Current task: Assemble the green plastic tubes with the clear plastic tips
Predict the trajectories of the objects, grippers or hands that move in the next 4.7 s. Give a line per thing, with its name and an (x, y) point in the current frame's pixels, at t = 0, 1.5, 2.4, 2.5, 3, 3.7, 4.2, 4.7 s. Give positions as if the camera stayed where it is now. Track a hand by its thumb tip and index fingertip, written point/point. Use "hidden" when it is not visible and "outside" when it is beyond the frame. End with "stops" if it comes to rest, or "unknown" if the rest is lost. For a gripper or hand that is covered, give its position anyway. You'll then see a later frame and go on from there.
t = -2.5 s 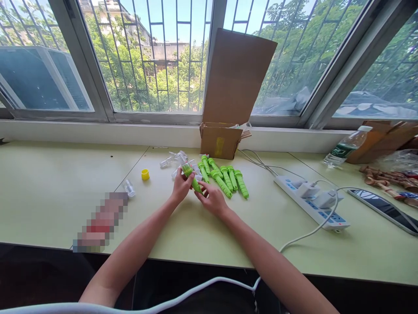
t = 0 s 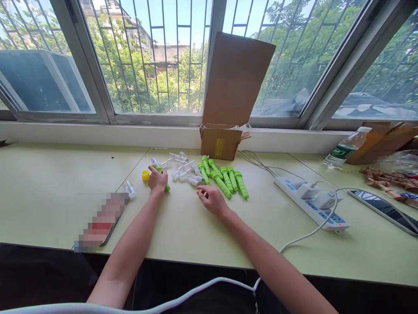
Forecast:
left hand: (163, 172)/(154, 167) (163, 172)/(159, 170) (156, 169)/(150, 165) (158, 170)/(151, 164) (137, 194)/(136, 174) (174, 187)/(175, 169) (182, 192)/(181, 174) (181, 193)/(183, 174)

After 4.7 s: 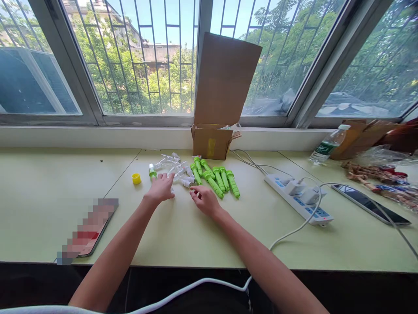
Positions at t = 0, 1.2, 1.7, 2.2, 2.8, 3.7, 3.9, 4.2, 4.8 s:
green plastic tube: (196, 174) (196, 174) (197, 177) (197, 177) (200, 183) (200, 177) stops
clear plastic tip: (185, 182) (185, 182) (185, 182) (186, 184) (181, 186) (174, 188) stops
left hand: (173, 195)/(175, 176) (184, 182)/(184, 184) (183, 176)/(183, 177) (184, 176)/(184, 177) (189, 183)/(188, 186) (161, 173)/(154, 168) (146, 176)/(139, 171) (140, 178)/(137, 169) (143, 172)/(140, 167)
right hand: (191, 193)/(189, 190) (201, 188)/(198, 182) (199, 193)/(199, 185) (200, 190)/(200, 189) (200, 192)/(203, 187) (202, 187)/(202, 183) stops

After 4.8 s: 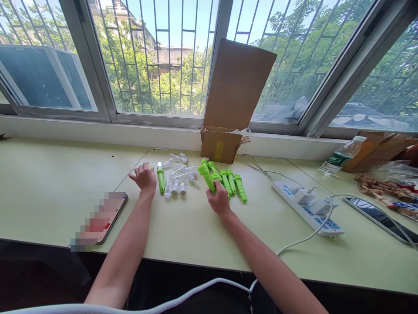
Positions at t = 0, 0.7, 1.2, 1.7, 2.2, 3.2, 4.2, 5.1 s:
green plastic tube: (208, 180) (206, 181) (205, 181) (204, 181) (198, 185) (197, 189) (201, 184) (202, 184)
yellow plastic ring: (150, 166) (183, 171) (186, 171) (187, 174) (181, 179) (183, 181) (188, 176) (192, 174)
left hand: (152, 169)/(149, 164) (184, 174)/(183, 169) (187, 176)/(186, 168) (190, 177)/(186, 172) (185, 175)/(184, 175) (182, 181)/(185, 175) (191, 175)/(190, 175) (196, 179)/(193, 171)
right hand: (210, 189)/(209, 185) (208, 191)/(207, 187) (208, 192)/(206, 187) (208, 192)/(206, 187) (205, 197)/(201, 191) (205, 198)/(198, 192) (209, 194)/(202, 185) (207, 192)/(203, 183)

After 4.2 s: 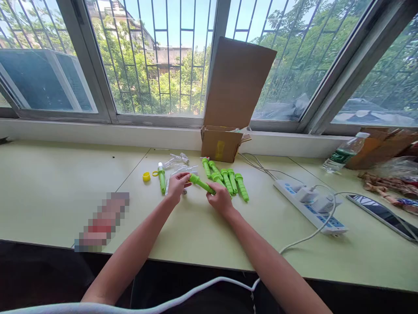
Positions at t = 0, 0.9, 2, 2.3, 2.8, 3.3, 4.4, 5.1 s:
yellow plastic ring: (189, 176) (193, 173) (193, 177) (193, 178) (194, 177) (195, 176) (197, 173) (197, 172)
left hand: (192, 175)/(191, 175) (197, 179)/(194, 171) (195, 181)/(194, 178) (196, 182)/(193, 180) (197, 181)/(191, 180) (198, 180)/(193, 178) stops
right hand: (210, 194)/(203, 184) (209, 192)/(204, 183) (203, 192)/(203, 184) (204, 192)/(203, 184) (203, 191)/(204, 184) (204, 190)/(204, 183) (205, 187)/(205, 181) (205, 186)/(202, 183)

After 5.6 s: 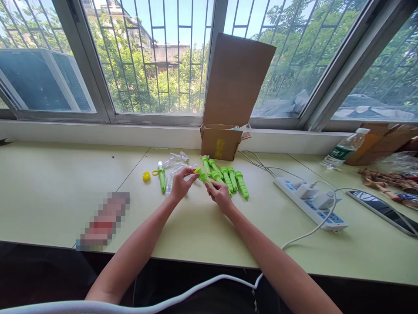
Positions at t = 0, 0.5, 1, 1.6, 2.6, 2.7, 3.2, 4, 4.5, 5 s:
right hand: (206, 183)/(210, 194) (207, 183)/(204, 190) (203, 186)/(202, 192) (204, 187)/(202, 181) (203, 186)/(207, 194) (203, 186)/(207, 194) (204, 184)/(201, 188) (200, 190)/(201, 191) stops

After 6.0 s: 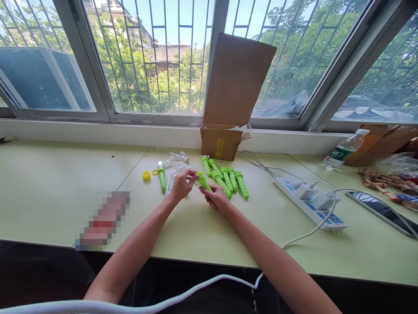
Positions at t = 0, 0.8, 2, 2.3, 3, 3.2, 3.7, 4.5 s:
left hand: (199, 176)/(197, 178) (191, 183)/(190, 180) (192, 180)/(193, 178) (193, 179)/(193, 178) stops

